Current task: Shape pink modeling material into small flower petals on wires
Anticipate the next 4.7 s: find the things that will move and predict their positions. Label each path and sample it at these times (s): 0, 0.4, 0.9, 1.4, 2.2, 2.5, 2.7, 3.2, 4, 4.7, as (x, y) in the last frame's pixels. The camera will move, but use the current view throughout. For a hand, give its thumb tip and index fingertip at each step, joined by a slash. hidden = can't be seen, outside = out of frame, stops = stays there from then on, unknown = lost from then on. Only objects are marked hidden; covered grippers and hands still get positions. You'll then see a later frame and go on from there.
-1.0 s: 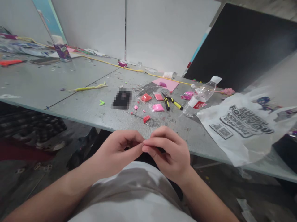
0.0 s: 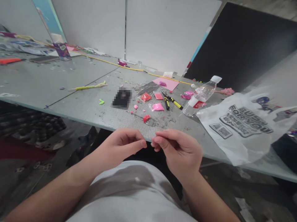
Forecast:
small pink clay petal: hidden (150, 145) (148, 141) (148, 142) hidden hidden hidden hidden (166, 125) hidden
left hand: (149, 141)/(143, 150) (149, 140)/(143, 150) (148, 140)/(143, 150) (149, 141)/(143, 150) (149, 146)/(144, 156) (150, 148)/(144, 157) (150, 151)/(143, 159) (140, 153)/(133, 162) (136, 118)/(138, 113) unknown
right hand: (156, 138)/(155, 135) (149, 143)/(153, 144) (152, 142)/(153, 141) (151, 142)/(152, 141) (147, 151)/(142, 154) (146, 154)/(140, 154) (148, 158)/(141, 159) (140, 157)/(145, 149) (163, 123)/(163, 126) (167, 120)/(166, 127)

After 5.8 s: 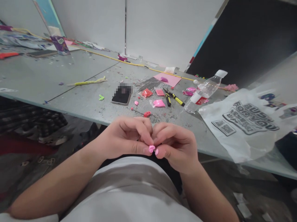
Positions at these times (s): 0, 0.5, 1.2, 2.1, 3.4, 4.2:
pink clay flower bud: (152, 149) (153, 153) (154, 156) (155, 157) (155, 155) (150, 145)
left hand: (155, 154)/(149, 151) (156, 160)/(153, 155) (155, 161)/(159, 160) (154, 161)/(160, 160) (158, 161)/(161, 157) (155, 150)/(152, 149)
right hand: (152, 157)/(154, 149) (153, 164)/(156, 153) (151, 169)/(155, 155) (146, 154)/(162, 148) (147, 146)/(167, 149) (157, 155)/(155, 148)

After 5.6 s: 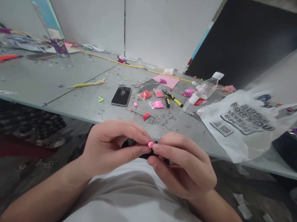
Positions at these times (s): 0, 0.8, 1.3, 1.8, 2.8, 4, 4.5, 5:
pink clay flower bud: (151, 145) (149, 151) (149, 155) (147, 156) (145, 148) (143, 137) (141, 141) (141, 141)
left hand: (152, 153)/(153, 151) (150, 161)/(150, 155) (147, 169)/(148, 158) (148, 171)/(148, 160) (147, 158)/(143, 152) (142, 139)/(142, 136) (141, 145)/(139, 142) (141, 143)/(139, 143)
right hand: (156, 154)/(151, 151) (154, 156)/(152, 158) (149, 160)/(145, 153) (146, 161)/(145, 159) (147, 159)/(148, 158) (148, 143)/(145, 143) (148, 149)/(142, 151) (147, 150)/(142, 150)

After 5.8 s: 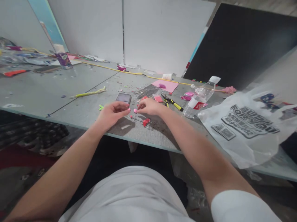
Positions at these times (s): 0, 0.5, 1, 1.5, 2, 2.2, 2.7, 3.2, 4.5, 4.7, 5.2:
left hand: (133, 111)/(130, 107) (121, 81)/(118, 83) (133, 96)/(130, 100) (135, 103)/(133, 105) (134, 101)/(130, 103) (133, 100)/(127, 105) (135, 103)/(135, 104) (139, 102)/(137, 105) (128, 93)/(125, 96) (129, 93)/(126, 98) (126, 92)/(123, 91)
right hand: (137, 112)/(139, 111) (142, 106)/(144, 108) (135, 102)/(133, 98) (134, 103)/(134, 106) (150, 98)/(152, 103) (152, 105)/(153, 108) (151, 108)/(151, 108) (138, 102)/(136, 103) (150, 98)/(150, 100) (148, 103)/(148, 105) (148, 106)/(146, 106)

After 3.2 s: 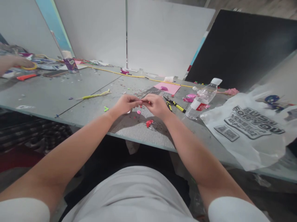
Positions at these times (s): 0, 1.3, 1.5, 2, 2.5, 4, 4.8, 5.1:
smartphone: (128, 111) (128, 111) (128, 111) (128, 111) (128, 111) (128, 111) (124, 104) (126, 104)
left hand: (142, 103)/(141, 106) (132, 94)/(129, 98) (133, 95)/(129, 100) (129, 94)/(127, 93) (139, 102)/(136, 107) (123, 102)/(117, 101) (129, 101)/(122, 98) (135, 109)/(125, 95)
right hand: (142, 103)/(140, 104) (152, 100)/(152, 102) (151, 105)/(151, 107) (150, 107)/(149, 108) (137, 105)/(136, 102) (145, 106)/(146, 107) stops

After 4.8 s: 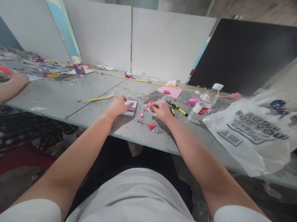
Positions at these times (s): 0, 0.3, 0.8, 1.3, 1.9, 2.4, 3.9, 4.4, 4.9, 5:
smartphone: (130, 108) (131, 108) (130, 96) (128, 97) (129, 97) (129, 97) (129, 103) (129, 106) stops
left hand: (132, 104)/(126, 102) (138, 112)/(129, 99) (137, 101)/(126, 90) (134, 87)/(131, 93) (130, 90)/(128, 91) (130, 92)/(127, 91) (130, 90)/(129, 96) (129, 94)/(128, 94) (127, 93)/(125, 92) (127, 93)/(125, 92)
right hand: (150, 107)/(149, 110) (150, 108)/(149, 110) (150, 108)/(150, 111) (151, 108)/(149, 108) (151, 110)/(149, 107) (150, 111)/(148, 112) (152, 110)/(150, 110) (149, 113)/(148, 115) (151, 111)/(152, 112) (152, 110)/(152, 111)

